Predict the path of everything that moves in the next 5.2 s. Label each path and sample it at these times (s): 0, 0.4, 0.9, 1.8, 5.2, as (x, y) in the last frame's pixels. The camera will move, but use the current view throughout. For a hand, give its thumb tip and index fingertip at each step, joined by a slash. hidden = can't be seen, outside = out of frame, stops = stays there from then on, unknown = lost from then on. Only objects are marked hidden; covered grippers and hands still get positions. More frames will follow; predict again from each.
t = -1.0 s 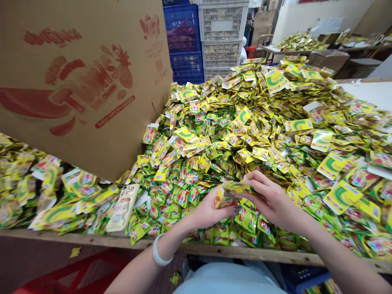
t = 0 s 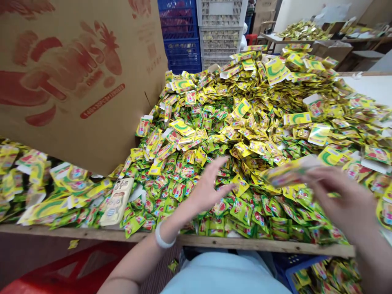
bunch of yellow and green sachets: (240, 185) (240, 185) (251, 192) (251, 189) (261, 172)
left hand: (232, 188)/(226, 159) (201, 163)/(200, 150) (243, 190)/(242, 176) (243, 183)/(245, 190) (257, 187)/(251, 178)
right hand: (301, 183)/(300, 179) (244, 198)/(249, 194) (263, 199)/(262, 205) (251, 196)/(251, 199) (256, 176)/(257, 167)

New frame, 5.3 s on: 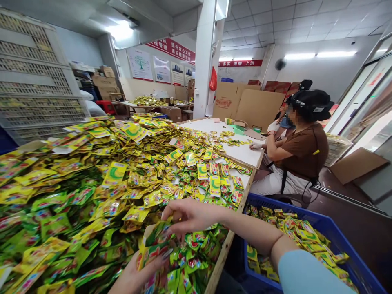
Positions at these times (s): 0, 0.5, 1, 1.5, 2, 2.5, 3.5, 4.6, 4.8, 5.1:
bunch of yellow and green sachets: (160, 234) (161, 252) hidden hidden hidden hidden hidden hidden hidden hidden
small yellow carton: (153, 250) (153, 258) (152, 257) (148, 259) (150, 256) (152, 255) (166, 239) hidden hidden hidden
left hand: (170, 254)/(165, 247) (170, 255)/(168, 251) (167, 250)/(168, 248) (162, 246)/(161, 247) (162, 246)/(163, 245) (161, 249)/(164, 241) (166, 243)/(148, 220) (126, 268)/(128, 268) (136, 273)/(135, 274) (133, 244)/(132, 258)
right hand: (163, 242)/(159, 231) (168, 246)/(159, 253) (163, 260)/(150, 251) (160, 253)/(153, 246) (159, 250)/(152, 246) (158, 242)/(157, 215) (166, 239)/(169, 234) (182, 212)/(185, 216) (183, 211)/(188, 215) (162, 238)/(164, 243)

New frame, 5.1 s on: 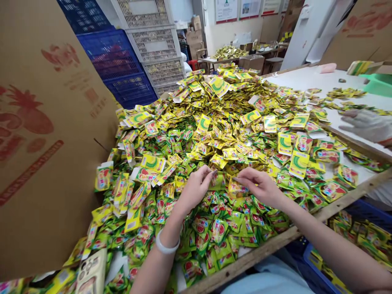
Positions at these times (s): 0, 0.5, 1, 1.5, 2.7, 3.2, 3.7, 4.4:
bunch of yellow and green sachets: (229, 185) (229, 182) (237, 183) (239, 184) (237, 218) hidden hidden hidden
small yellow carton: (153, 163) (153, 163) (153, 163) hidden (230, 223) (298, 134) (317, 150) (317, 150)
bunch of yellow and green sachets: hidden hidden hidden hidden hidden hidden (231, 170) (215, 194)
left hand: (215, 173)/(213, 180) (230, 190)/(224, 185) (146, 166)/(146, 159) (136, 149)/(142, 153) (249, 252)/(243, 212) (208, 193)/(204, 173) (188, 177)/(188, 184) (223, 201)/(216, 195)
right hand: (238, 180)/(238, 184) (227, 186)/(224, 175) (237, 187)/(232, 185) (238, 188)/(233, 188) (247, 220)/(246, 235) (286, 151)/(288, 137) (232, 172)/(232, 171) (220, 189)/(217, 188)

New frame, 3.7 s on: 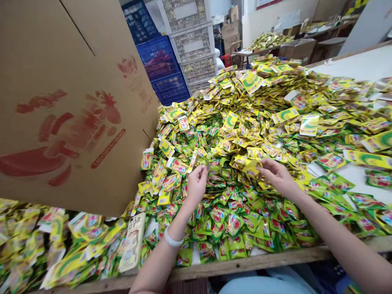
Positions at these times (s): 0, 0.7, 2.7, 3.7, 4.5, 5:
bunch of yellow and green sachets: (252, 167) (233, 187) (249, 167) (251, 203) hidden hidden
small yellow carton: (176, 166) (176, 166) (214, 174) (248, 207) (265, 209) hidden
left hand: (210, 167)/(209, 174) (240, 195)/(234, 188) (220, 178)/(220, 174) (255, 233)/(254, 194) (263, 234)/(256, 186) (222, 196)/(227, 190)
right hand: (253, 169)/(254, 169) (239, 184)/(236, 182) (244, 174)/(244, 173) (256, 206)/(252, 210) (281, 216)/(275, 225) (252, 175)/(257, 176)

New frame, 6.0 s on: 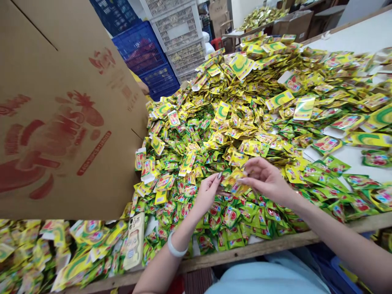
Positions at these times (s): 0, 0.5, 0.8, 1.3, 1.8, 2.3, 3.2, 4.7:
bunch of yellow and green sachets: (235, 182) (235, 192) (249, 176) (229, 194) (240, 170) (237, 188) hidden hidden
small yellow carton: (187, 163) (187, 163) (186, 164) (212, 186) (221, 189) hidden hidden hidden
left hand: (222, 176)/(226, 179) (236, 201)/(229, 180) (181, 175)/(182, 165) (210, 191)/(218, 167) (239, 203)/(231, 196) unknown
right hand: (243, 179)/(246, 169) (237, 197)/(230, 192) (247, 182)/(243, 183) (224, 203)/(220, 205) (240, 177)/(239, 172) (238, 190)/(232, 191) (231, 168)/(233, 164) (229, 199)/(227, 196)

